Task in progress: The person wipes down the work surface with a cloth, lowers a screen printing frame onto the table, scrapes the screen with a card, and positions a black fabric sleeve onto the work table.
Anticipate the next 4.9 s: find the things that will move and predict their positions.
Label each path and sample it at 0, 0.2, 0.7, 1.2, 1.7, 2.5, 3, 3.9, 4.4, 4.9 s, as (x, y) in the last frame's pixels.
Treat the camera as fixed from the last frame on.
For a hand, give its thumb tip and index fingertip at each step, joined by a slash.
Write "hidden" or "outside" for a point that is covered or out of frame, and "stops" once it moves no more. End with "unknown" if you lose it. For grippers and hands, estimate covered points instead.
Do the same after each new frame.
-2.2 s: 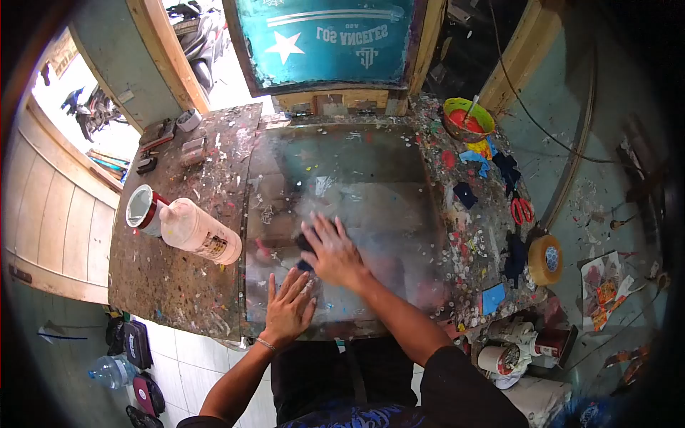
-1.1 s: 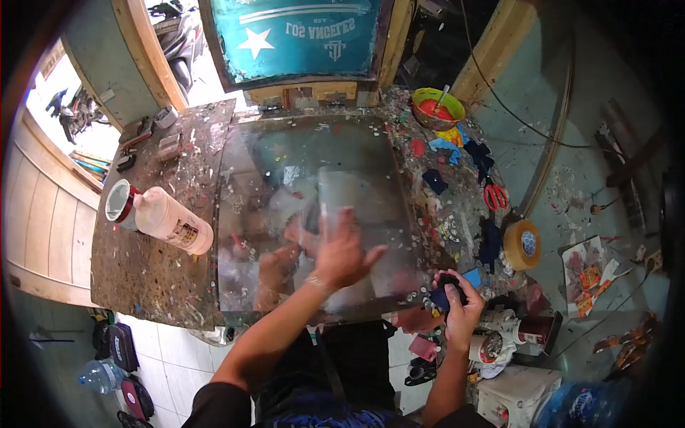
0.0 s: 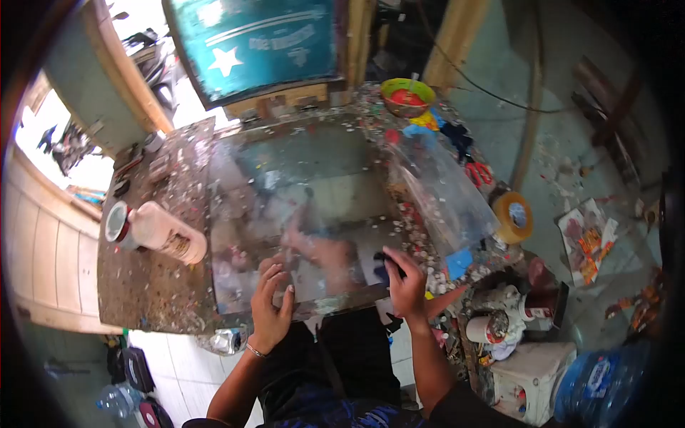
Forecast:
dark wiping cloth: (386, 267) (344, 209) (317, 236) (338, 349) (292, 247) (362, 261) (381, 275) (381, 279) (299, 230) (301, 211)
clear plastic sheet: (445, 196) (445, 196) (445, 196) (445, 196) (445, 196) (331, 225) (332, 229) (335, 223) (313, 232) (333, 228)
left hand: (293, 287)/(288, 272) (255, 291)/(250, 279) (233, 285)/(232, 277) (259, 265)/(254, 243) (271, 288)/(256, 262) (309, 223)/(288, 200) (302, 232)/(295, 214) (310, 224)/(303, 194) (269, 261)/(252, 241) (323, 271)/(291, 240)
right hand: (391, 259)/(390, 246) (340, 214)/(354, 193) (311, 251)/(320, 220) (344, 348)/(326, 341) (284, 268)/(283, 241) (369, 267)/(358, 257) (384, 275)/(379, 265) (383, 278)/(378, 269) (293, 246)/(288, 225) (297, 225)/(291, 207)

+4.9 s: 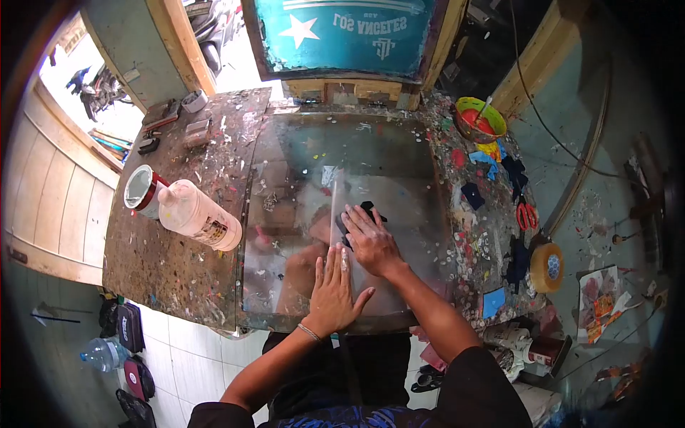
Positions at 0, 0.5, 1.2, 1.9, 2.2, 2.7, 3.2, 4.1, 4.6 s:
dark wiping cloth: (359, 219) (358, 213) (352, 245) (463, 185) (498, 164) hidden hidden hidden hidden
clear plastic sheet: (383, 241) (381, 242) (368, 236) stops
wooden screen printing frame with teal mesh: (345, 35) (345, 35) (345, 35) (345, 35) (345, 35) (345, 35) outside outside (260, 55)
pale pink plastic bottle: (200, 216) (200, 216) (200, 216) (200, 216) (200, 216) (200, 216) (200, 216) (182, 202) (168, 133)
left hand: (371, 290)/(344, 250) (373, 284)/(343, 245) (361, 289)/(332, 249) (315, 286)/(302, 256) (316, 286)/(306, 257) (320, 289)/(305, 263) (320, 291)/(299, 256) (210, 211)/(180, 204) (193, 131)/(165, 137)
right hand: (351, 234)/(348, 213) (358, 221)/(353, 201) (359, 263)/(353, 241) (409, 233)/(403, 219) (507, 161)/(507, 153) (461, 27)/(463, 11) unknown

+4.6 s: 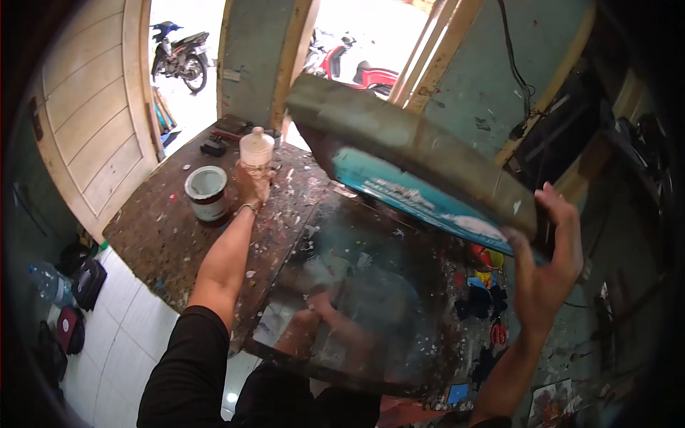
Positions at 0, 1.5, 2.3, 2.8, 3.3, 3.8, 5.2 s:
wooden screen printing frame with teal mesh: (417, 182) (351, 303) (350, 306) (352, 304) (351, 306) (353, 303) (371, 298)
left hand: (275, 168)/(248, 157) (268, 349)/(277, 348) (268, 352)/(275, 353) (267, 353)/(275, 351) (267, 354)/(275, 352) (266, 354)/(274, 354) (247, 327)/(272, 320)
right hand: (515, 224)/(542, 192) (455, 385)/(469, 378) (457, 385)/(461, 384) (459, 386)/(462, 383) (461, 309)/(466, 308) (464, 308)/(464, 312) (466, 336)/(464, 336)

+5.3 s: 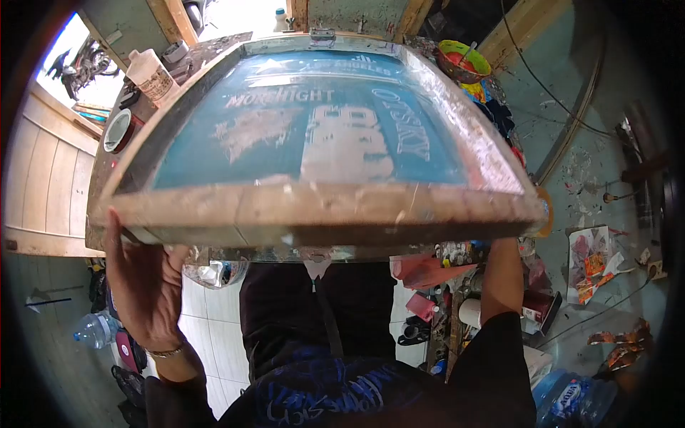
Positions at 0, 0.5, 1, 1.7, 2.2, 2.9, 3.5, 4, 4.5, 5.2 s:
wooden screen printing frame with teal mesh: (319, 123) (318, 152) (319, 160) (318, 161) (317, 162) (327, 156) stops
left hand: (109, 218)/(143, 189) (178, 253)/(195, 232) (227, 253)/(236, 249) (231, 255)/(243, 254) (230, 255)/(242, 253) (342, 281)/(336, 277) (469, 258)/(473, 233) (467, 266)/(476, 235) stops
right hand: (476, 167)/(473, 167) (476, 171)/(476, 174) (480, 173)/(480, 175) (482, 176)/(484, 176) (483, 176)/(486, 178) (491, 239)/(495, 230) (490, 236)/(491, 234) (491, 234)/(491, 232) (490, 235)/(492, 235) (497, 242)/(496, 237)

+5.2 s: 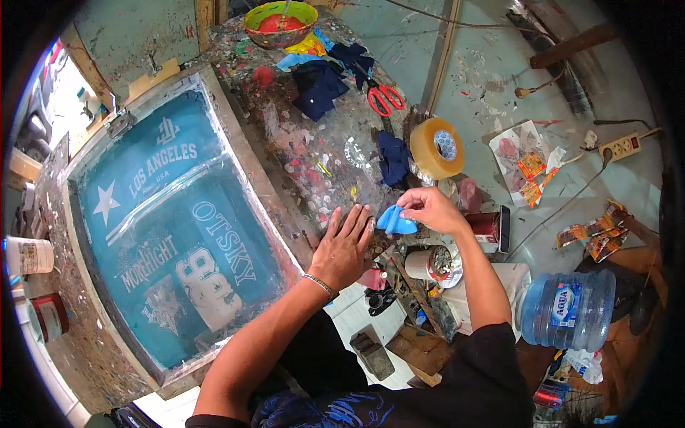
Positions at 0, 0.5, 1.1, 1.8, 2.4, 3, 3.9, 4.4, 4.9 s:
light blue fabric scrap: (395, 221) (390, 223) (385, 218) (385, 224) (410, 216) (399, 225) (397, 220) stops
right hand: (402, 212)/(399, 207) (393, 212)/(392, 207) (392, 208)/(393, 207) (389, 216)/(387, 210) (419, 207)/(414, 201) (400, 215)/(394, 211) (395, 210)/(391, 207) stops

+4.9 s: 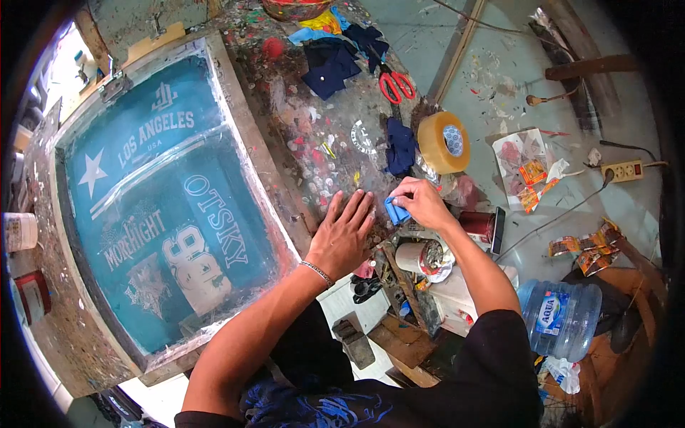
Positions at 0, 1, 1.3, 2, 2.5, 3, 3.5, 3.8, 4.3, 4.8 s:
wooden screen printing frame with teal mesh: (169, 205) (169, 205) (169, 205) (169, 205) (169, 205) (169, 205) (169, 205) (164, 201) (127, 202) hidden
left hand: (371, 247)/(371, 207) (372, 244)/(372, 206) (387, 237)/(386, 199) (251, 309)/(236, 284) (291, 210)/(292, 174) (310, 120)/(305, 95) (263, 250)/(257, 204) (234, 358)/(216, 334) outside/(133, 413) unknown
right hand: (397, 198)/(393, 196) (395, 198)/(399, 196) (396, 186)/(397, 186) (431, 160)/(425, 155) (411, 147)/(407, 143) (318, 80)/(327, 74) (327, 85)/(326, 81) stops

